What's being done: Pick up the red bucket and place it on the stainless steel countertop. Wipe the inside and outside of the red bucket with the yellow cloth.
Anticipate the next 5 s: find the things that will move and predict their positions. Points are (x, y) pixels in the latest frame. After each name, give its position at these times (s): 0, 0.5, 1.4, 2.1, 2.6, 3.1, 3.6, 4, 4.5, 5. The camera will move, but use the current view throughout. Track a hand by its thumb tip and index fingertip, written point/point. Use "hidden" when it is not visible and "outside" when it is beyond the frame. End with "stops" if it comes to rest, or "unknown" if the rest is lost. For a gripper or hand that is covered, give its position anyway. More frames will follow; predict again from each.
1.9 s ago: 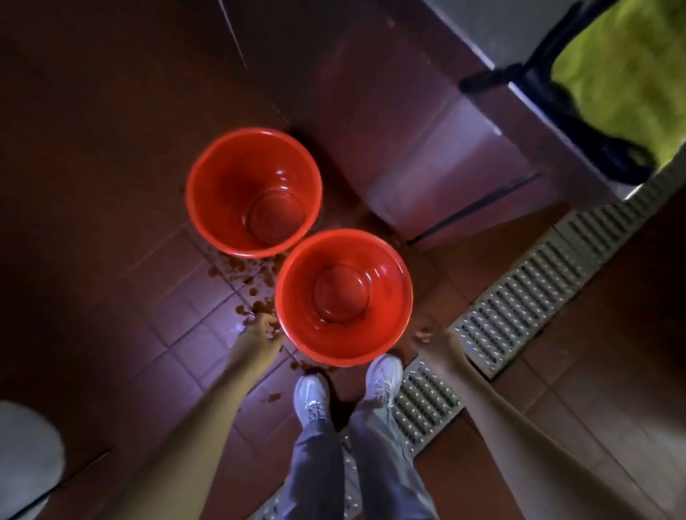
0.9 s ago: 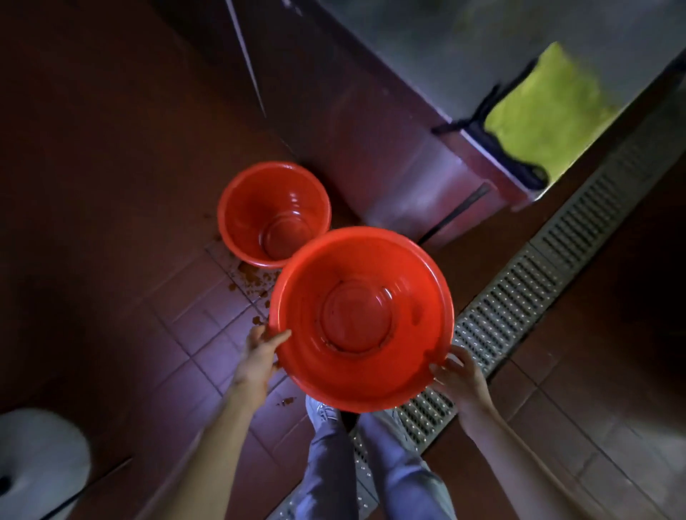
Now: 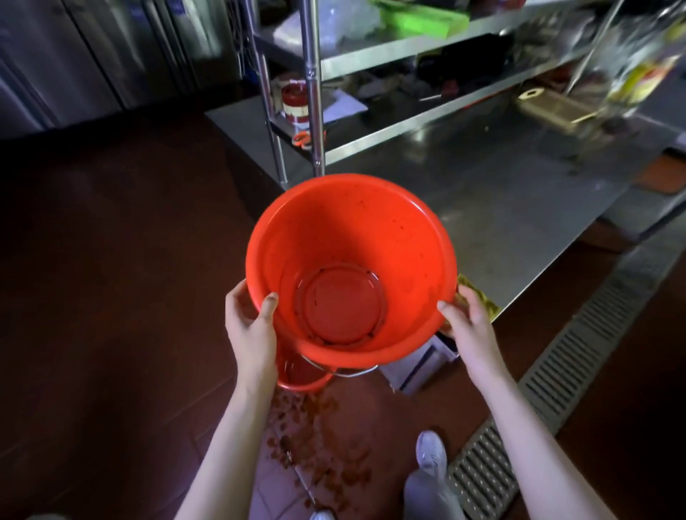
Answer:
red plastic bucket: (350, 273) (446, 186) (436, 187) (432, 190) (429, 189) (431, 191) (438, 192) (449, 192) (454, 195) (458, 188)
yellow cloth with black trim: (479, 303) (479, 303) (457, 315) (543, 142) (493, 181) (447, 141) (444, 139) (497, 166) (417, 138) (440, 137)
left hand: (273, 296)/(254, 280) (393, 199)/(376, 190) (389, 187)/(363, 176) (385, 187)/(366, 157) (380, 187)/(357, 166) (380, 189)/(361, 164) (384, 182)/(369, 165) (396, 175)/(383, 155) (392, 179)/(381, 158) (394, 173)/(386, 159)
right hand: (437, 301)/(443, 286) (517, 193)/(519, 185) (466, 307)/(475, 296) (532, 135)/(532, 143) (480, 174)/(504, 150) (431, 139)/(425, 112) (431, 137)/(432, 123) (490, 154)/(498, 151) (403, 136)/(393, 133) (427, 133)/(424, 122)

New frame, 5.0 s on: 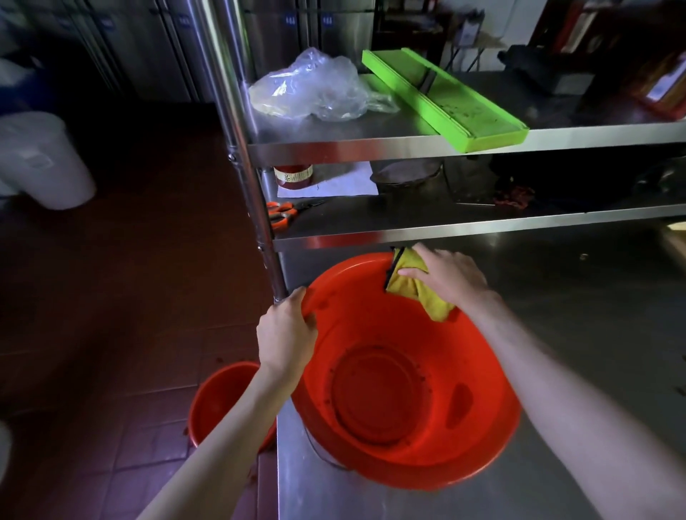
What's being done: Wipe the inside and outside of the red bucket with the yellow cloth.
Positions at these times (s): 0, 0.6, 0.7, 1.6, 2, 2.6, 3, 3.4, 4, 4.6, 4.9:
red plastic bucket: (404, 371) (406, 391) (405, 390) (402, 422) (404, 436) (397, 448) (400, 450) (403, 443) (395, 439) (397, 438) (419, 444)
yellow cloth with black trim: (416, 283) (390, 289) (388, 290) (393, 306) (359, 316) (387, 324) (360, 323) (456, 356) (501, 481) (447, 511) outside
left hand: (308, 314)/(308, 289) (297, 358)/(284, 320) (299, 351)/(286, 316) (315, 324)/(310, 304) (334, 321)/(336, 299) (325, 323)/(320, 304) (333, 320)/(337, 309) (333, 314)/(334, 310) (346, 337)/(338, 317) (329, 322)/(328, 301) (355, 329)/(351, 304)
right hand: (401, 269)/(417, 246) (373, 280)/(385, 258) (371, 277)/(382, 256) (381, 297)/(389, 271) (353, 316)/(350, 285) (373, 314)/(377, 286) (356, 325)/(351, 291) (456, 339)/(471, 305) (521, 471)/(550, 434) (445, 503)/(454, 485) outside/(384, 497)

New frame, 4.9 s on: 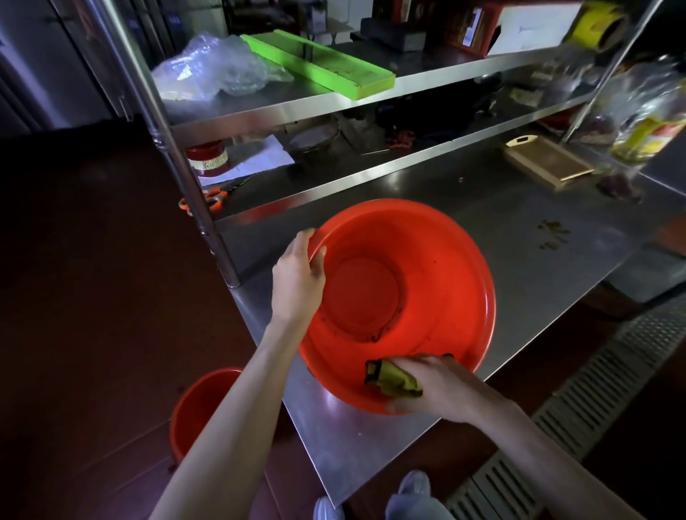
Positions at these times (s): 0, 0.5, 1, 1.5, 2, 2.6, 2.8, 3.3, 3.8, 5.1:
red plastic bucket: (393, 306) (380, 300) (424, 285) (412, 290) (409, 297) (413, 296) (409, 296) (410, 301) (409, 305) (396, 318)
yellow cloth with black trim: (394, 377) (385, 373) (405, 348) (414, 359) (394, 371) (359, 348) (379, 378) (342, 350) (331, 348) (376, 410)
left hand: (322, 244)/(312, 229) (356, 219)/(350, 188) (383, 235)/(385, 210) (364, 224)/(359, 194) (366, 232)/(355, 221) (365, 234)/(356, 217) (360, 236)/(348, 223) (356, 248)/(347, 237) (351, 258)/(340, 249) (314, 319)/(299, 301)
right hand: (387, 408)/(382, 361) (403, 413)/(363, 357) (406, 358)/(395, 341) (413, 366)/(410, 345) (399, 373)/(388, 359) (364, 367)/(356, 337) (385, 385)/(374, 365) (341, 356)/(342, 339) (336, 356)/(332, 341) (381, 408)/(362, 387)

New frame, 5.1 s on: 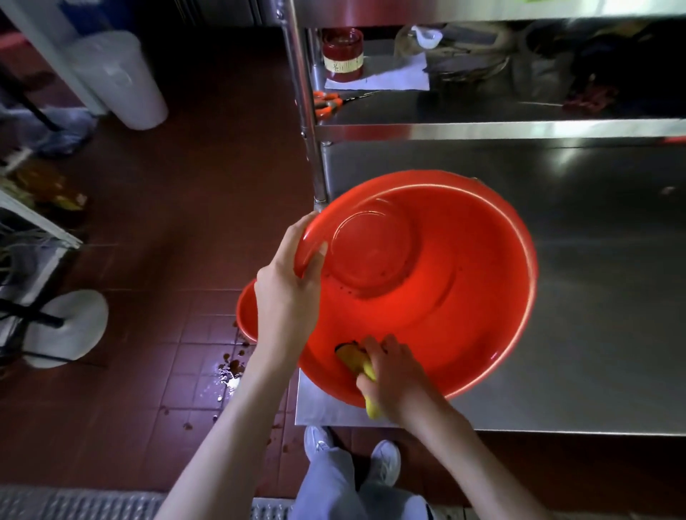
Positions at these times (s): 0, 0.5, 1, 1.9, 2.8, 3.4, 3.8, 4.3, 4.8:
red plastic bucket: (413, 288) (415, 276) (452, 294) (446, 280) (448, 280) (443, 285) (439, 294) (420, 286) (434, 285)
yellow cloth with black trim: (359, 370) (353, 318) (377, 293) (413, 366) (377, 333) (363, 304) (356, 315) (347, 354) (354, 290)
left hand: (322, 241)/(316, 216) (312, 243)/(311, 243) (337, 259)/(335, 251) (364, 213)/(363, 139) (369, 214)/(395, 156) (355, 226)/(378, 166) (352, 236)/(374, 178) (320, 252)/(311, 199) (332, 254)/(318, 207)
right hand: (361, 370)/(363, 344) (357, 325)/(360, 308) (375, 302)/(384, 294) (436, 404)/(417, 365) (371, 324)/(382, 320) (358, 303)/(367, 299) (356, 321)/(366, 305) (349, 358)/(353, 332) (354, 293)/(363, 283)

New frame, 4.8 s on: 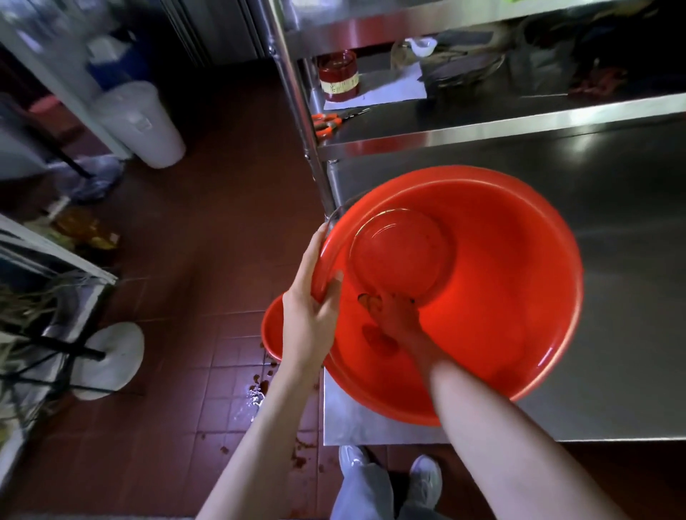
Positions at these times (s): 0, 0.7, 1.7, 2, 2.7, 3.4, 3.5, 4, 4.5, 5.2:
red plastic bucket: (446, 295) (446, 292) (453, 293) (461, 288) (458, 299) (479, 292) (476, 287) (458, 284) (430, 278) (447, 287)
yellow cloth with black trim: (371, 303) (366, 302) (436, 382) (393, 314) (384, 308) (400, 312) (400, 304) (384, 323) (385, 350) (438, 388)
left hand: (340, 273)/(321, 228) (336, 292)/(314, 250) (364, 237)/(377, 175) (361, 246)/(380, 210) (343, 265)/(358, 245) (359, 288)/(359, 286) (356, 287)/(358, 284) (347, 307)/(346, 299) (329, 313)/(325, 318) (350, 245)/(352, 234)
right hand: (371, 306)/(380, 295) (359, 303)/(370, 303) (428, 402)/(426, 364) (388, 314)/(398, 312) (384, 313)/(384, 305) (397, 314)/(406, 311) (397, 309)/(408, 309) (372, 322)/(388, 331) (371, 356)/(383, 346) (444, 424)/(424, 374)

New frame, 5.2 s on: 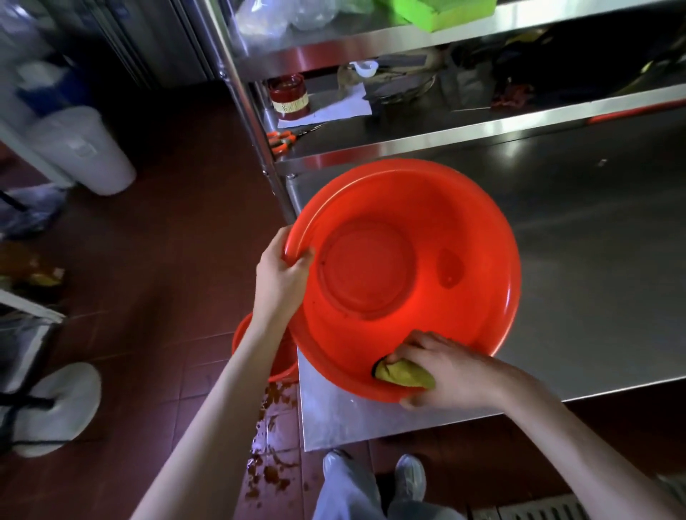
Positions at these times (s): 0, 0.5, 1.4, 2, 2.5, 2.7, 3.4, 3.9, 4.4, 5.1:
red plastic bucket: (401, 279) (397, 295) (423, 309) (431, 295) (411, 290) (412, 286) (394, 282) (389, 300) (389, 289) (428, 287)
yellow cloth with black trim: (404, 373) (337, 316) (351, 338) (363, 314) (366, 378) (369, 370) (392, 373) (388, 371) (345, 348) (374, 355)
left hand: (311, 249)/(312, 238) (294, 291)/(289, 304) (310, 331)/(312, 345) (327, 330)/(331, 334) (320, 337)/(316, 326) (325, 331)/(305, 310) (298, 278)/(284, 249) (298, 257)/(298, 261) (286, 288)/(278, 303) (322, 292)/(321, 310)
right hand: (412, 405)/(390, 363) (331, 319)/(343, 327) (352, 344)/(354, 332) (363, 316)/(370, 324) (397, 425)/(365, 361) (410, 407)/(370, 355) (431, 411)/(377, 363) (364, 366)/(366, 364) (360, 357)/(340, 346) (385, 357)/(368, 346)

